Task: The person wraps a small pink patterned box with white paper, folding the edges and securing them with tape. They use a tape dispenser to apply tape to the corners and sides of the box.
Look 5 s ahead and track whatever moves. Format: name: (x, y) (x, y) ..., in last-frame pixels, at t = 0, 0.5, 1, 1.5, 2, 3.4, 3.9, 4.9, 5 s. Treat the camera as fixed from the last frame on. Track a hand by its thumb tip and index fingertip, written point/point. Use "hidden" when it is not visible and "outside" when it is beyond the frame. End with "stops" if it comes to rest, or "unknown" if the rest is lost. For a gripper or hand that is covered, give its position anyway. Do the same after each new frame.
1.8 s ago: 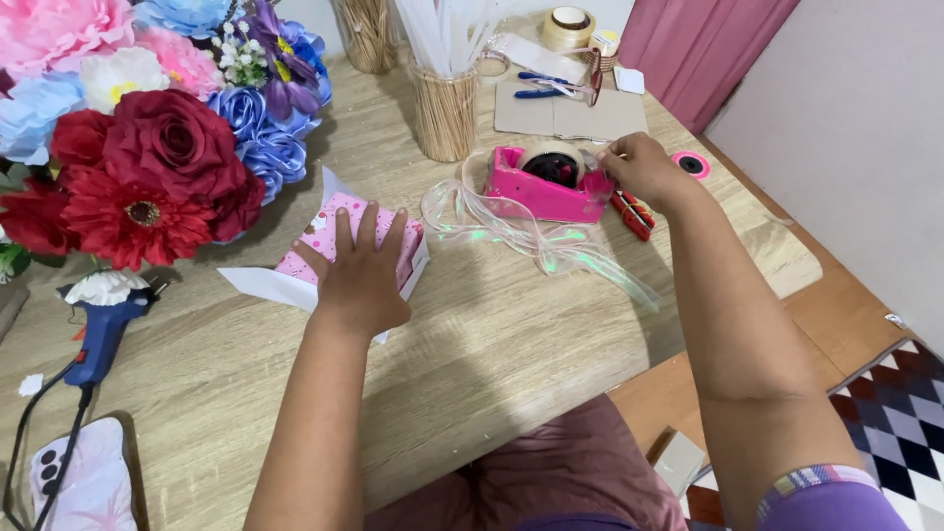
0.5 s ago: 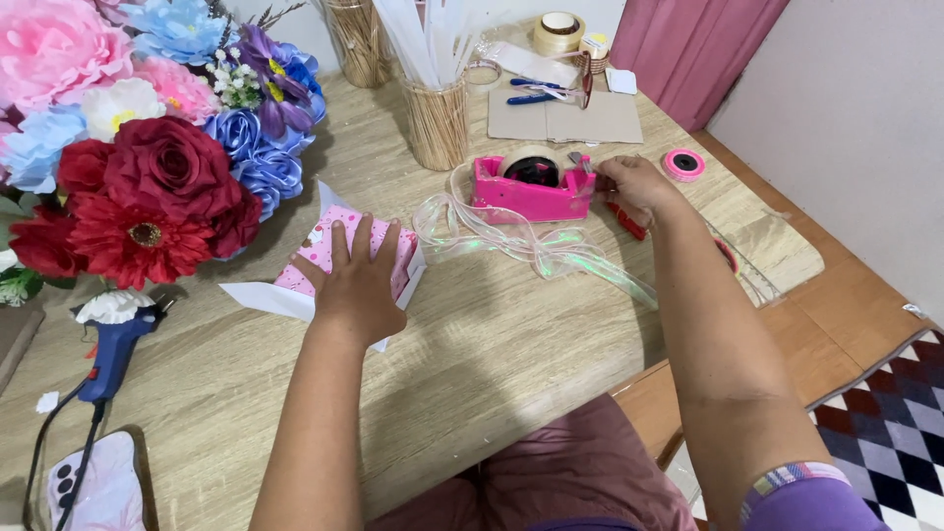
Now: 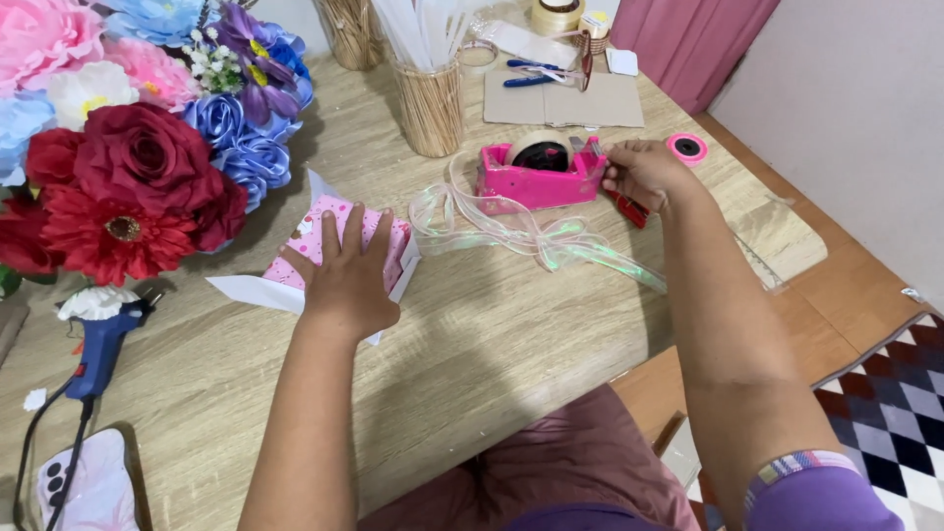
pink tape dispenser: (540, 177) (539, 175) (543, 175) (540, 174) (540, 174) (540, 174) (540, 174) (544, 156) (545, 157)
clear tape strip: (602, 152) (602, 155) (610, 162) (524, 183) (413, 237) hidden hidden hidden hidden
clear tape strip: hidden hidden hidden hidden hidden (582, 126) (585, 138) stops
right hand: (602, 149)/(604, 158) (602, 154)/(605, 159) (609, 175)/(614, 167) (522, 185)/(520, 171) (423, 258)/(417, 235) (594, 109)/(596, 118) (602, 181)/(591, 138) (586, 149)/(589, 152) (587, 146)/(587, 151)

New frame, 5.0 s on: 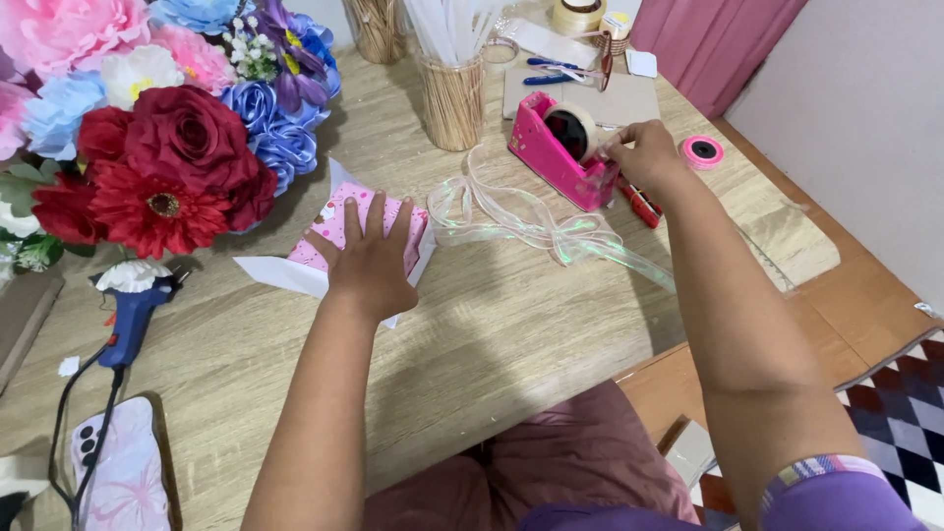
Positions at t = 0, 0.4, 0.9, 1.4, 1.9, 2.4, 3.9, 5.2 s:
clear tape strip: (606, 143) (605, 153) (607, 161) (608, 161) (602, 163) (428, 214) (405, 287) (404, 283)
left hand: (391, 292)/(404, 204) (390, 292)/(404, 203) (390, 291)/(404, 204) (392, 291)/(405, 203) (386, 293)/(404, 206) (399, 295)/(406, 195) (398, 293)/(385, 250) (399, 294)/(389, 258)
right hand: (606, 144)/(605, 149) (612, 144)/(611, 153) (611, 157)/(617, 163) (603, 165)/(610, 172) (603, 165)/(601, 172) (428, 202)/(430, 196) (413, 292)/(406, 288) (407, 289)/(426, 282)

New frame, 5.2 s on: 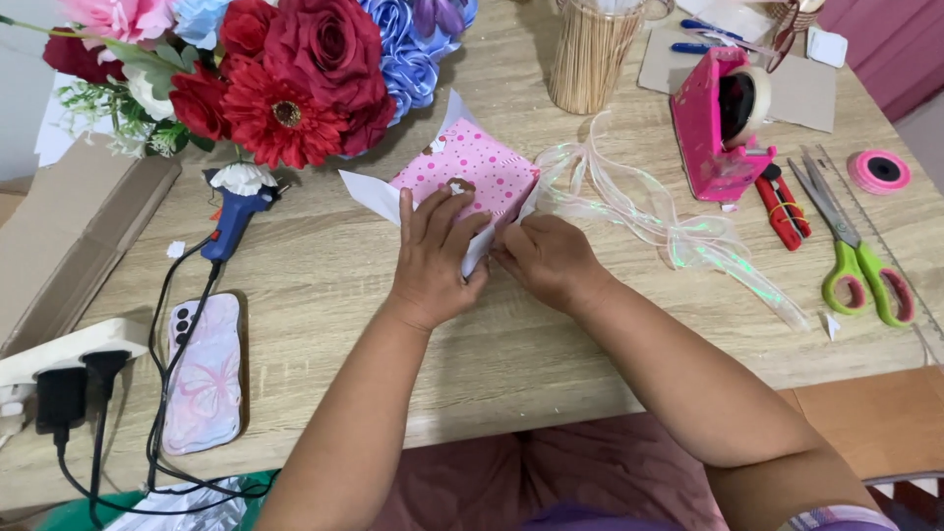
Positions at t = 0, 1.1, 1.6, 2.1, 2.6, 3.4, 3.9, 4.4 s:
clear tape strip: (493, 248) (490, 261) (497, 264) (506, 263) (501, 260) (502, 260) (510, 260) (497, 256)
left hand: (486, 258)/(486, 218) (489, 255)/(488, 209) (500, 279)/(491, 252) (505, 271)/(498, 260) (496, 262)/(489, 263) (500, 275)/(493, 266) (488, 257)/(478, 207) (481, 253)/(481, 208)
right hand: (494, 255)/(516, 251) (498, 261)/(521, 247) (505, 258)/(523, 249) (510, 265)/(526, 264) (502, 256)/(515, 250) (508, 258)/(511, 252) (514, 271)/(521, 257) (501, 262)/(509, 255)

